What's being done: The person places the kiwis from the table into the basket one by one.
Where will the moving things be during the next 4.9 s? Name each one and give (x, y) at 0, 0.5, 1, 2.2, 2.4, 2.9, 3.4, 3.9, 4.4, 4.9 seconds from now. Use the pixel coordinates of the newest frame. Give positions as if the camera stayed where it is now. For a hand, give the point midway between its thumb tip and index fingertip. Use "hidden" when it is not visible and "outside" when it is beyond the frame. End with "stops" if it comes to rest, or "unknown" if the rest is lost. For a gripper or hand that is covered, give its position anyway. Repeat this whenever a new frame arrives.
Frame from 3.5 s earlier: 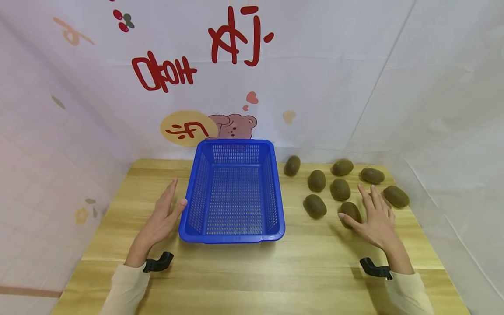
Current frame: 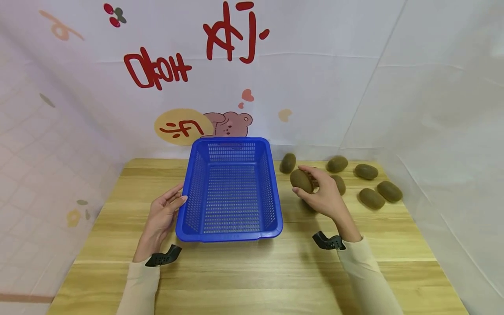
brown kiwi: (301, 182) (285, 178) (267, 178) (245, 219) stops
brown kiwi: (307, 206) (307, 206) (307, 206) (307, 206) (307, 206) (307, 206) (307, 206) (310, 202) (308, 197) (303, 192)
right hand: (298, 178) (281, 175) (260, 176) (274, 174) (281, 177) (297, 187) (308, 197) (311, 200) (308, 197) (303, 189)

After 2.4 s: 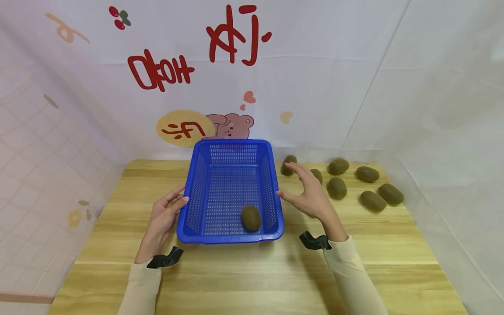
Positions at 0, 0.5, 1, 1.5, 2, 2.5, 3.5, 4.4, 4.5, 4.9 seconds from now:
brown kiwi: (312, 205) (312, 205) (312, 205) (312, 203) (310, 199) (305, 193) (284, 176) (261, 176) (259, 178) (255, 204)
right hand: (283, 178) (298, 189) (310, 198) (312, 202) (310, 199) (304, 191) (281, 174) (258, 175) (258, 176) (265, 175)

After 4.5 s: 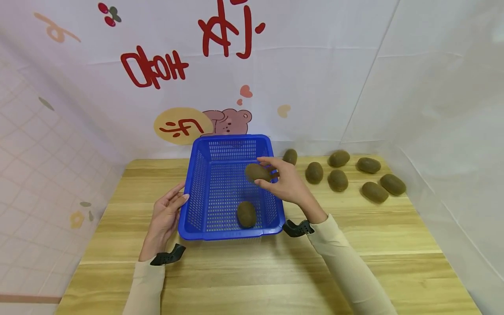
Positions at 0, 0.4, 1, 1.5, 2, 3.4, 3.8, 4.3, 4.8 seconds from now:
brown kiwi: (258, 173) (256, 198) stops
brown kiwi: (338, 180) (338, 180) (338, 180) (338, 180) (338, 180) (337, 179) (336, 178) (335, 173) (325, 171)
right hand: (257, 170) (263, 169) (281, 167) (300, 163) (323, 162) (339, 177) (338, 175) (337, 171) (326, 168)

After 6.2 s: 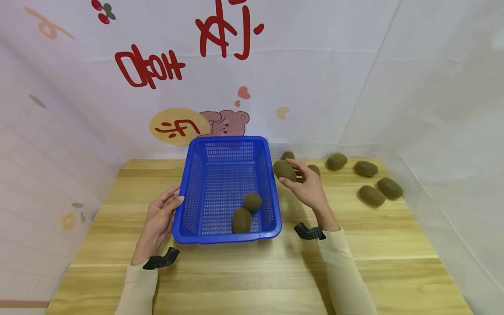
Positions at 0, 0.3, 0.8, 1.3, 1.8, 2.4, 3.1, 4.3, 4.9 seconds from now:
brown kiwi: (284, 171) (275, 167) (260, 164) (239, 169) stops
right hand: (285, 169) (274, 165) (258, 163) (260, 164) (273, 163) (292, 161) (312, 164) (313, 170) (308, 167)

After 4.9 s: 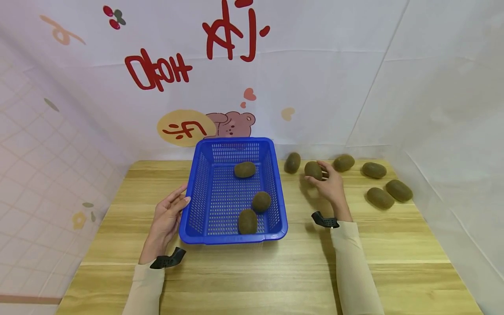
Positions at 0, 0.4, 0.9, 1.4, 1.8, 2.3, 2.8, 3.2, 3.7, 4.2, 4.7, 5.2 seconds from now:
brown kiwi: (313, 171) (308, 170) (298, 170) (291, 168) (280, 165) (262, 166) (227, 192) stops
right hand: (314, 169) (308, 168) (298, 167) (290, 164) (280, 159) (265, 159) (261, 161) (270, 157) (284, 152) (293, 154) (293, 158) (293, 159)

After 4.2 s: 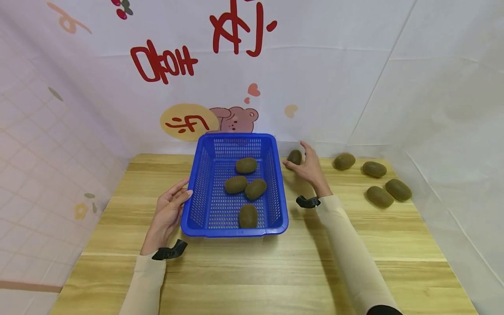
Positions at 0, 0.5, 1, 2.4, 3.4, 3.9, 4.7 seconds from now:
brown kiwi: (295, 158) (294, 158) (294, 159) (288, 148) (258, 168) stops
right hand: (295, 152) (295, 156) (295, 157) (288, 146) (266, 151) (271, 153) (289, 159)

